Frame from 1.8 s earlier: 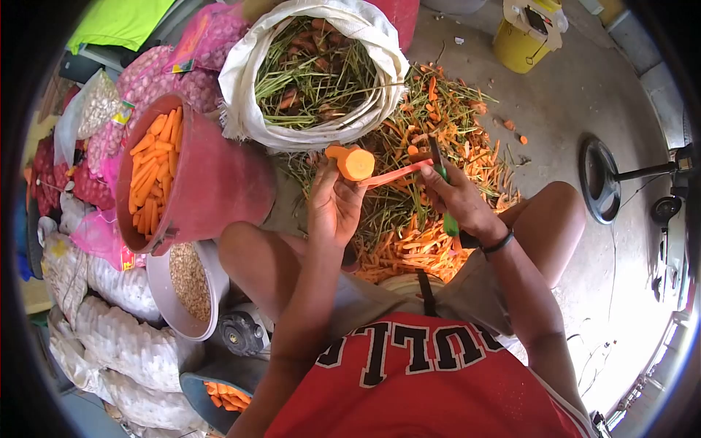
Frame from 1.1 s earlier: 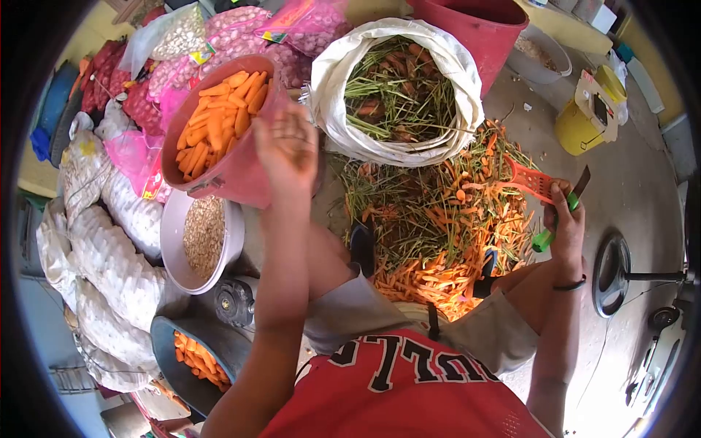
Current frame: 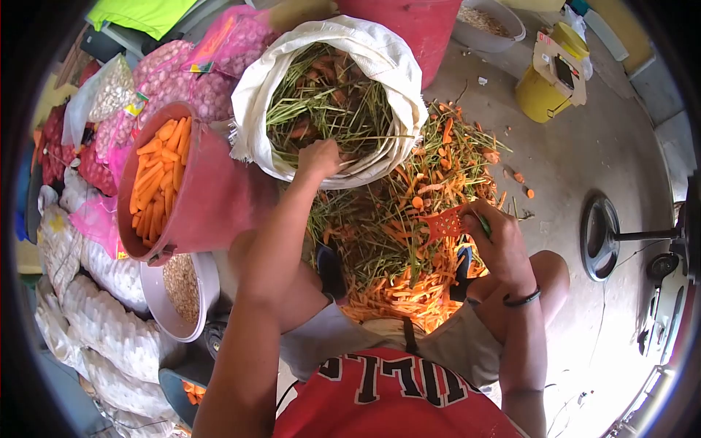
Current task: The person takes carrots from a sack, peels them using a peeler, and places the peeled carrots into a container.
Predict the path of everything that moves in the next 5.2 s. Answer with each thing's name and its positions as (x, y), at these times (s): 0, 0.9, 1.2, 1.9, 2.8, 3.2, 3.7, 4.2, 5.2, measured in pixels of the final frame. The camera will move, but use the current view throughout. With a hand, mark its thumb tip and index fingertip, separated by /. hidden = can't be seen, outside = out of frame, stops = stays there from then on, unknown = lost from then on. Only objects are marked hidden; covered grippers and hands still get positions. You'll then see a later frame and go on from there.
large split carrot: hidden (363, 149) (367, 159) (362, 184) (344, 197) (363, 207) (380, 209) (367, 200) (380, 221)
orange-red peeler: (445, 223) (422, 245) (414, 221) (405, 243) (356, 256) (381, 265) (375, 267) (374, 271) (373, 278)
green-handled knife: (482, 222) (451, 234) (447, 217) hidden (430, 211) (416, 218) (415, 237) (412, 239) (415, 218)
left hand: (342, 159)/(329, 154) (354, 137)/(358, 128) (343, 162)/(357, 153) (325, 189)/(355, 172) (320, 187)/(350, 175) (329, 190)/(361, 187) (346, 196)/(377, 187) (381, 215)/(349, 185) (354, 205)/(384, 200)
right hand: (467, 219)/(469, 211) (442, 237)/(442, 226) (437, 218)/(439, 207) (415, 227)/(421, 225) (421, 215)/(428, 200) (374, 256)/(413, 213) (382, 250)/(405, 219) (428, 205)/(408, 243) (377, 271)/(414, 205)

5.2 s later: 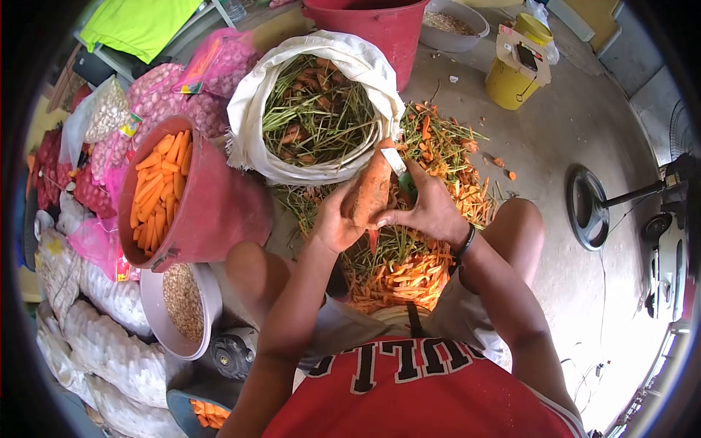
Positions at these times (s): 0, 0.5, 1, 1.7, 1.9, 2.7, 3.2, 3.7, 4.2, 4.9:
large split carrot: (373, 186) (371, 181) (368, 176) (358, 162) (363, 164) (385, 198) (384, 201) (380, 200) (378, 198) (378, 187)
orange-red peeler: (373, 239) (373, 242) (375, 237) (319, 192) (317, 196) hidden hidden hidden hidden hidden
green-handled knife: (403, 178) (394, 203) (390, 210) (392, 225) (393, 219) (441, 227) (420, 183) (419, 177) hidden hidden
left hand: (350, 175)/(375, 168) (350, 173)/(371, 164) (346, 171)/(369, 162) (360, 178)/(336, 151) (370, 179)/(348, 152) (381, 199)/(384, 182) (373, 186)/(387, 174) (354, 175)/(383, 171) (353, 169)/(381, 166) (358, 164)/(376, 158)
right hand: (377, 225)/(401, 172) (371, 230)/(395, 199) (373, 221)/(389, 209) (385, 184)/(387, 220) (385, 180)/(388, 217) (412, 177)/(420, 204) (394, 210)/(421, 187) (386, 216)/(422, 171) (372, 244)/(399, 200) (373, 227)/(381, 217)

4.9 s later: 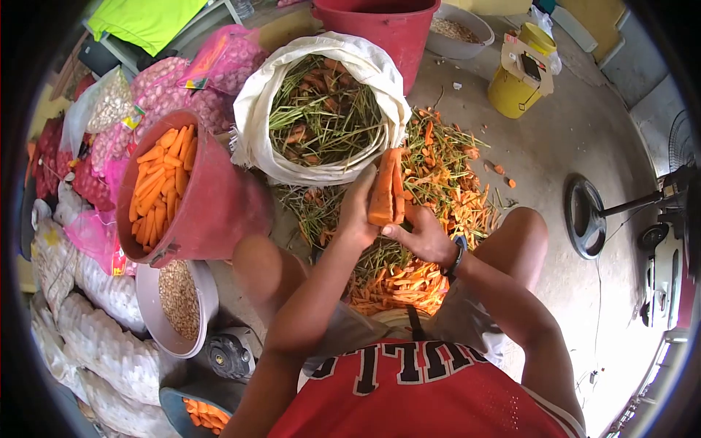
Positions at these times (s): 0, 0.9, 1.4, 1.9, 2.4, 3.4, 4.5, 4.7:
large split carrot: (387, 189) (369, 179) (371, 184) (369, 189) (375, 213) (381, 222) (376, 211) (380, 219)
orange-red peeler: hidden hidden (398, 224) (416, 177) (433, 175) (433, 167) (424, 192) (409, 206)
green-handled knife: hidden (403, 206) (429, 196) (458, 159) (477, 159) (473, 155) (461, 178) (443, 192)
left hand: (369, 166)/(385, 161) (352, 161)/(371, 155) (362, 167)/(376, 156) (360, 169)/(366, 152) (371, 196)/(385, 181) (382, 198)/(398, 195) (375, 185)/(389, 168) (381, 196)/(395, 179)
right hand: (382, 229)/(389, 219) (384, 230)/(401, 212) (417, 210)/(412, 195) (432, 164)/(437, 154) (438, 168)/(458, 142) (433, 161)/(462, 137) (417, 193)/(446, 157) (413, 197)/(439, 160)

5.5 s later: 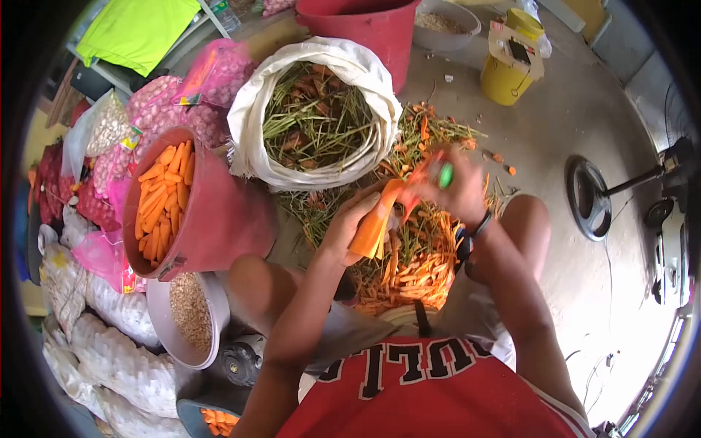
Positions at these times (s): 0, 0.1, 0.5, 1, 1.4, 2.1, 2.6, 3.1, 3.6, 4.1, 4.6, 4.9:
large split carrot: (376, 219) (375, 222) (379, 222) (198, 167) hidden hidden hidden hidden hidden hidden hidden hidden
tapered whole carrot: hidden hidden hidden hidden hidden hidden (310, 104) (357, 155) (380, 179) (361, 206) (378, 202) (356, 210)
orange-red peeler: (415, 186) (436, 153) (435, 149) (467, 160) (449, 161) (431, 177) (415, 205) (401, 225) (409, 229) (393, 225) (394, 225) (394, 212)
green-handled knife: (444, 174) (473, 143) (471, 136) (504, 143) (483, 133) (447, 142) (419, 174) (426, 193) (415, 197) (404, 195) (401, 195) (416, 187)
left hand: (371, 194)/(388, 182) (372, 199)/(393, 186) (378, 197)/(395, 186) (176, 167)/(187, 156) (305, 132)/(306, 131) (317, 162)/(304, 155) (303, 124)/(304, 122) (376, 164)/(367, 147) (391, 187)/(387, 170) (370, 194)/(369, 184) (384, 204)/(382, 198) (350, 190)/(355, 180)
right hand: (408, 187)/(433, 149) (430, 155)/(460, 128) (438, 144)/(469, 122) (473, 139)/(479, 128) (457, 131)/(460, 127) (436, 149)/(443, 143) (417, 181)/(415, 171) (415, 197)/(411, 191) (413, 206)/(413, 200) (397, 201)/(398, 189) (398, 205)/(405, 200) (391, 216)/(405, 180)

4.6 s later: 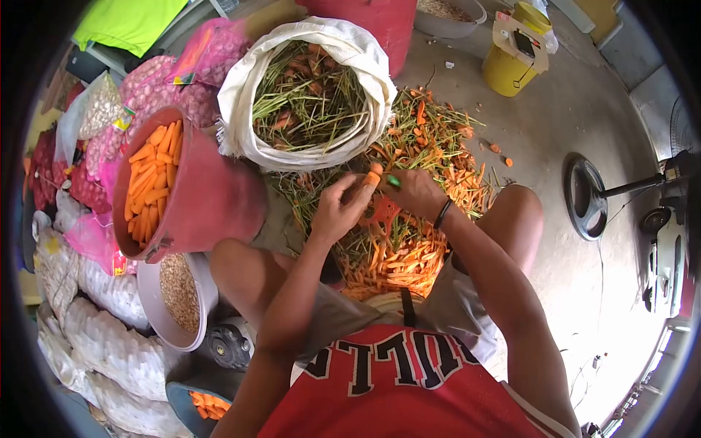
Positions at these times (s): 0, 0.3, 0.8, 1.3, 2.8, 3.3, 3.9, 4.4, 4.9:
tapered whole carrot: (365, 186) (342, 194) (354, 210) (358, 215) (352, 207) (354, 214) (352, 207) (354, 207) (356, 213)
orange-red peeler: (382, 210) (380, 197) (395, 167) (394, 165) (373, 209) (387, 191) (389, 182) (374, 213) (382, 202)
green-handled knife: (390, 180) (405, 172) (426, 150) (427, 147) (392, 205) (409, 167) (423, 165) (395, 204) (401, 187)
left hand: (371, 188)/(370, 181) (336, 173)/(343, 162) (359, 183)/(372, 170) (356, 188)/(370, 178) (348, 180)/(366, 172) (350, 186)/(368, 179) (348, 177)/(369, 174) (350, 179)/(366, 175) (350, 183)/(372, 184)
right hand: (386, 190)/(395, 184) (377, 201)/(394, 164) (394, 167)/(419, 131) (394, 160)/(420, 130) (370, 218)/(389, 177) (384, 186)/(408, 149) (388, 181)/(417, 145) (372, 213)/(391, 175) (379, 201)/(400, 167)

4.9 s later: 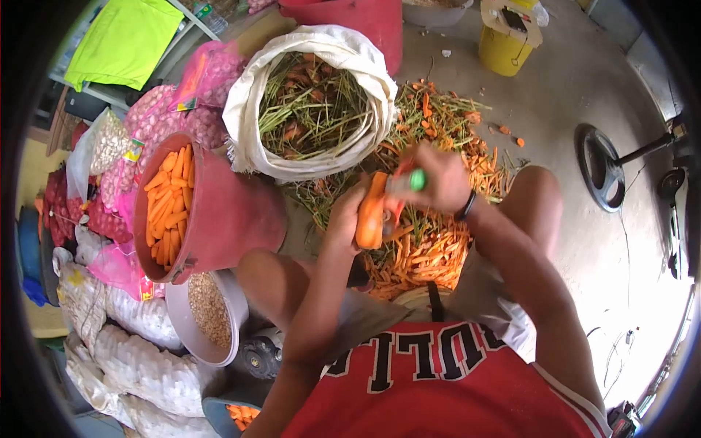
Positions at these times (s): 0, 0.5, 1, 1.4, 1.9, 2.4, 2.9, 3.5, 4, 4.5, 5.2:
tapered whole carrot: (371, 211) (375, 218) (374, 210) (377, 213) (374, 207) (377, 208) (383, 221) (381, 206) (375, 194) (383, 181) (160, 171)
orange-red peeler: (394, 197) (407, 160) (412, 158) (414, 152) (401, 192) (396, 208) (407, 172) (416, 162) (401, 200) (393, 211) (433, 230)
green-handled knife: (412, 180) (431, 140) (440, 139) (442, 134) (426, 172) (412, 202) (431, 148) (433, 133) (414, 175) (402, 183) (426, 204)
left hand: (361, 183)/(383, 181) (371, 183)/(386, 178) (369, 180)/(386, 178) (371, 180)/(389, 177) (366, 173)/(385, 171) (368, 173)/(385, 174) (383, 188)/(394, 183) (379, 172)/(391, 171) (369, 177)/(382, 170) (392, 184)/(383, 177) (170, 154)/(180, 145)
right hand: (391, 197)/(408, 160) (405, 159)/(429, 127) (408, 159)/(432, 125) (410, 151)/(434, 123) (397, 194)/(418, 155) (392, 214)/(404, 175) (407, 161)/(428, 134) (419, 151)/(435, 125) (415, 178)/(411, 166) (403, 191)/(404, 174) (434, 214)/(443, 213)

